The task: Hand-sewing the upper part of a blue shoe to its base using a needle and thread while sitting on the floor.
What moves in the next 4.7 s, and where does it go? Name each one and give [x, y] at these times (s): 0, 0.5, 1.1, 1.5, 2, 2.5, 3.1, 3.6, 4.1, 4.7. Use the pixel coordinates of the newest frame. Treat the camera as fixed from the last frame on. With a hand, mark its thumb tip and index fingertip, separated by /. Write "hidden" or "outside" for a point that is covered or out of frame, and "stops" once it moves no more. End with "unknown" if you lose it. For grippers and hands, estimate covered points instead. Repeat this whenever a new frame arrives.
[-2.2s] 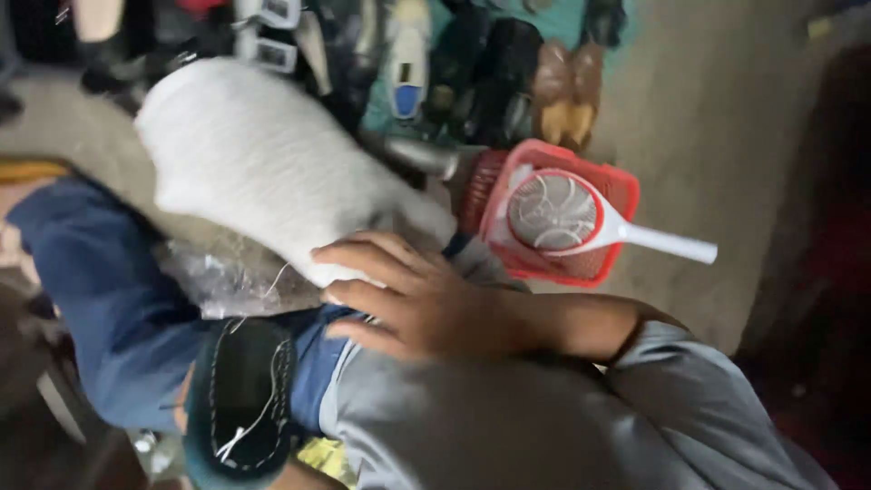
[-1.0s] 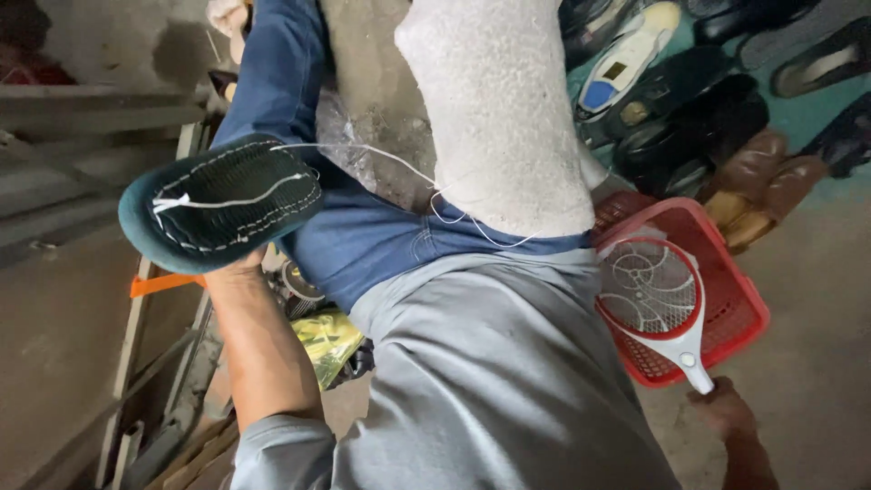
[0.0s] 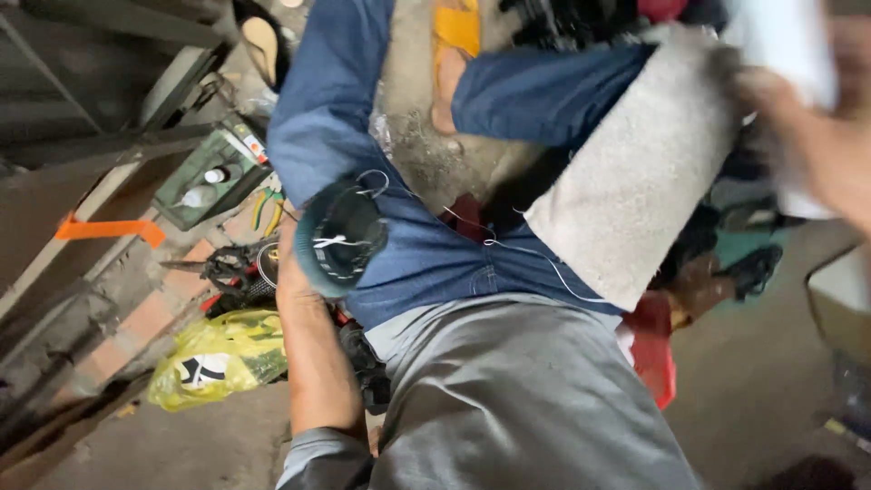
blue slipper with white stitching: [339, 241] [348, 237] [363, 232] [367, 224] [392, 240] [380, 259] [379, 265] [393, 288] [404, 275] [372, 307]
red and white mosquito racket: [787, 54] [406, 90] [568, 194] [512, 53] [389, 58] [370, 50] outside [407, 65] outside [775, 92]
sewing awl: hidden hidden [312, 203] [319, 204] hidden hidden hidden hidden hidden [326, 254]
white thread: [487, 242] [489, 237] [500, 239] [503, 237] [456, 220] [421, 180] [449, 204] [490, 215] [487, 224] [406, 184]
left hand: [329, 216]/[346, 199] [321, 217]/[344, 210] [342, 212]/[356, 204] [346, 207]/[361, 200] [363, 221]/[382, 199] [352, 237]/[379, 213] [351, 250]/[372, 226] [367, 273]/[372, 231] [375, 258]/[377, 223] [358, 270]/[380, 237]
right hand: [706, 84]/[753, 24] [438, 157]/[455, 159] [616, 221]/[612, 228] [527, 95]/[537, 94] [488, 100]/[509, 75] [423, 3]/outside outside [470, 129]/[476, 125] outside [727, 242]/[759, 198]

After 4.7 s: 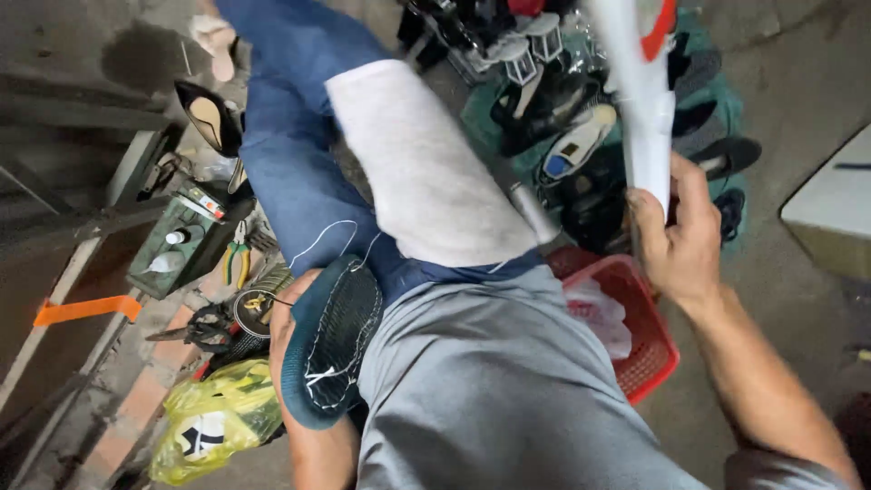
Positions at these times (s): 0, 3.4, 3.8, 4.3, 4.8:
blue slipper with white stitching: [331, 340] [453, 271] [423, 277] [432, 279] [433, 254]
red and white mosquito racket: [644, 75] [694, 231] [661, 213] [671, 186] [671, 186]
sewing awl: [279, 301] [423, 219] [386, 249] [354, 275] [356, 244]
white thread: [340, 226] [455, 199] [434, 213] [414, 225] [458, 196]
left hand: [309, 309]/[329, 277] [476, 414]/[464, 344] [407, 278]/[393, 248] [412, 294]/[387, 241] [407, 259]/[385, 210]
right hand: [639, 211]/[653, 166] [699, 299]/[698, 309] [627, 279]/[670, 264] [449, 239]/[437, 245] [554, 177]/[531, 186]

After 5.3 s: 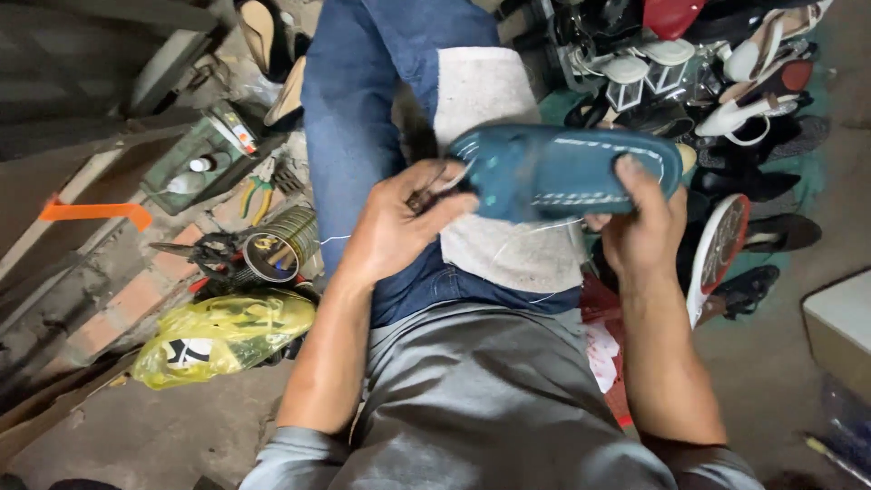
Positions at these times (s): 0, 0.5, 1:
blue slipper with white stitching: [561, 173] [576, 171] [559, 206]
sewing awl: [425, 199] [436, 179] [454, 220]
white thread: [524, 238] [414, 163] [416, 155]
left hand: [472, 205]/[462, 178] [431, 208]/[441, 185] [446, 243]/[457, 217]
right hand: [630, 154]/[612, 188] [645, 153]/[637, 182] [583, 230]/[617, 169]

